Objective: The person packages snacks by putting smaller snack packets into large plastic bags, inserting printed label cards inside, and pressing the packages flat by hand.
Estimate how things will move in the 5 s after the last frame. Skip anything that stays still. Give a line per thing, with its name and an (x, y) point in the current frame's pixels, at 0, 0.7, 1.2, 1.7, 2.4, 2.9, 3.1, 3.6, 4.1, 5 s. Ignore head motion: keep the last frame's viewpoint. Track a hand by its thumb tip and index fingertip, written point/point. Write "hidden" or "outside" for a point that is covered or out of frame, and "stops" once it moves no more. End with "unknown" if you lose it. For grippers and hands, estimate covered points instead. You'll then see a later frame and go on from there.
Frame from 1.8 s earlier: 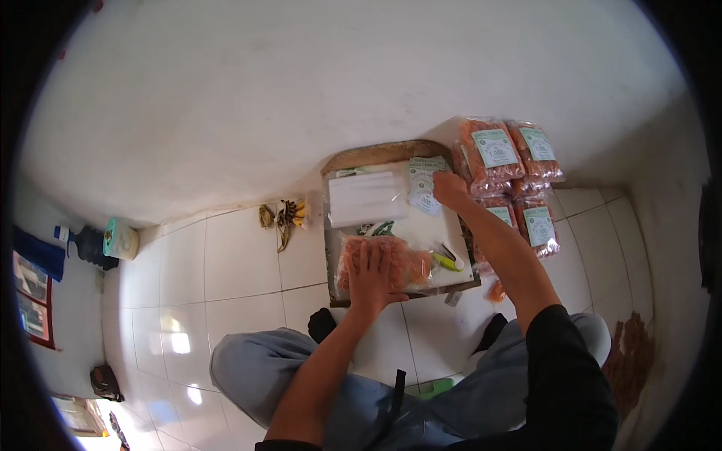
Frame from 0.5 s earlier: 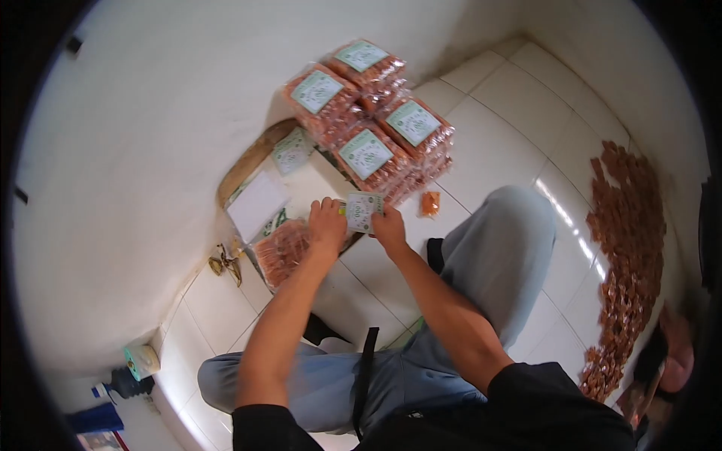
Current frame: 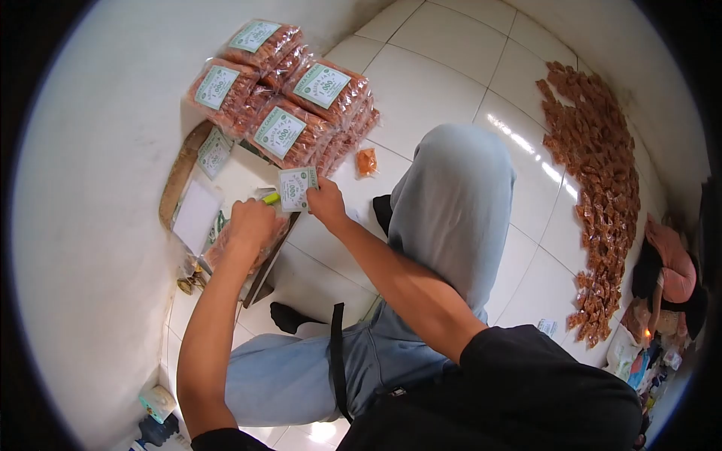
clear plastic bag of orange snack packets: (235, 239) (231, 255) (235, 255) (238, 258) (247, 255) stops
green and white printed label card: (298, 188) (285, 201) (271, 222) (269, 236) (265, 240) (269, 247) (261, 249) (256, 253) (250, 261) (246, 266)
left hand: (283, 221)/(263, 221) (254, 218)/(244, 219) (259, 224)/(256, 230) (262, 232)/(262, 233) (252, 280)/(249, 286) (253, 275)/(261, 278) (253, 271)/(262, 276) (252, 270)/(262, 277) (250, 276)/(261, 284) (231, 267)/(212, 265)
right hand: (312, 189)/(307, 186) (298, 196)/(291, 192) (280, 221)/(273, 219) (275, 232)/(270, 234) (273, 238)/(267, 231) (279, 248)/(276, 244) (273, 250)/(272, 247) (273, 255)/(275, 242) (281, 263)/(259, 261) (267, 275)/(249, 271)

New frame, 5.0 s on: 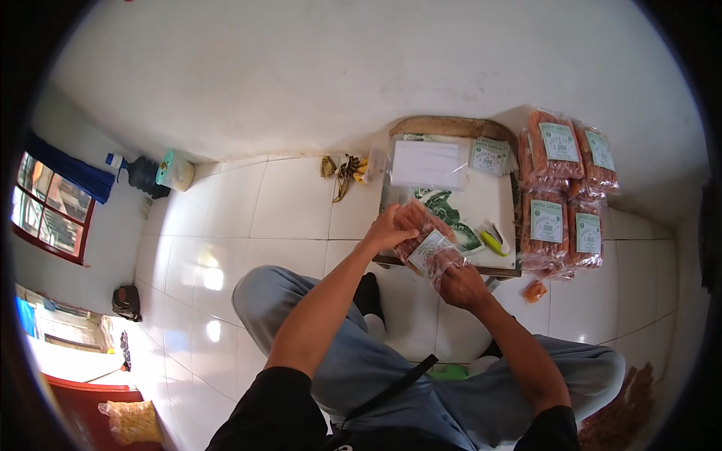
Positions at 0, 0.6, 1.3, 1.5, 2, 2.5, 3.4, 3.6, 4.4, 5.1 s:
left hand: (417, 234)/(396, 205) (416, 234)/(396, 205) (426, 232)/(400, 208) (427, 232)/(400, 208) (426, 231)/(400, 207) (416, 224)/(399, 209) (429, 235)/(399, 211) (429, 235)/(403, 210) (421, 231)/(403, 212) (421, 233)/(409, 214)

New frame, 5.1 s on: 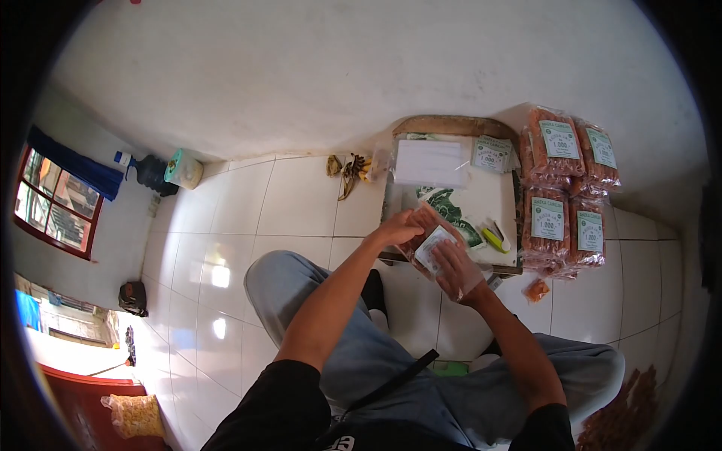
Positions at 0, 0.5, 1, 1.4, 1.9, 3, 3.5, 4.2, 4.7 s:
green and white printed label card: (437, 249) (436, 249) (438, 252) (436, 250) (438, 249) (435, 239) (428, 231) stops
left hand: (422, 229)/(412, 211) (423, 230)/(415, 210) (416, 230)/(409, 209) (424, 229)/(416, 210) (426, 231)/(416, 210) stops
right hand: (439, 278)/(437, 251) (438, 281)/(433, 258) (440, 288)/(434, 263) (439, 283)/(434, 259) (445, 281)/(440, 259) (456, 270)/(440, 250) (461, 266)/(447, 248) (461, 248)/(462, 243) (461, 250)/(461, 245)

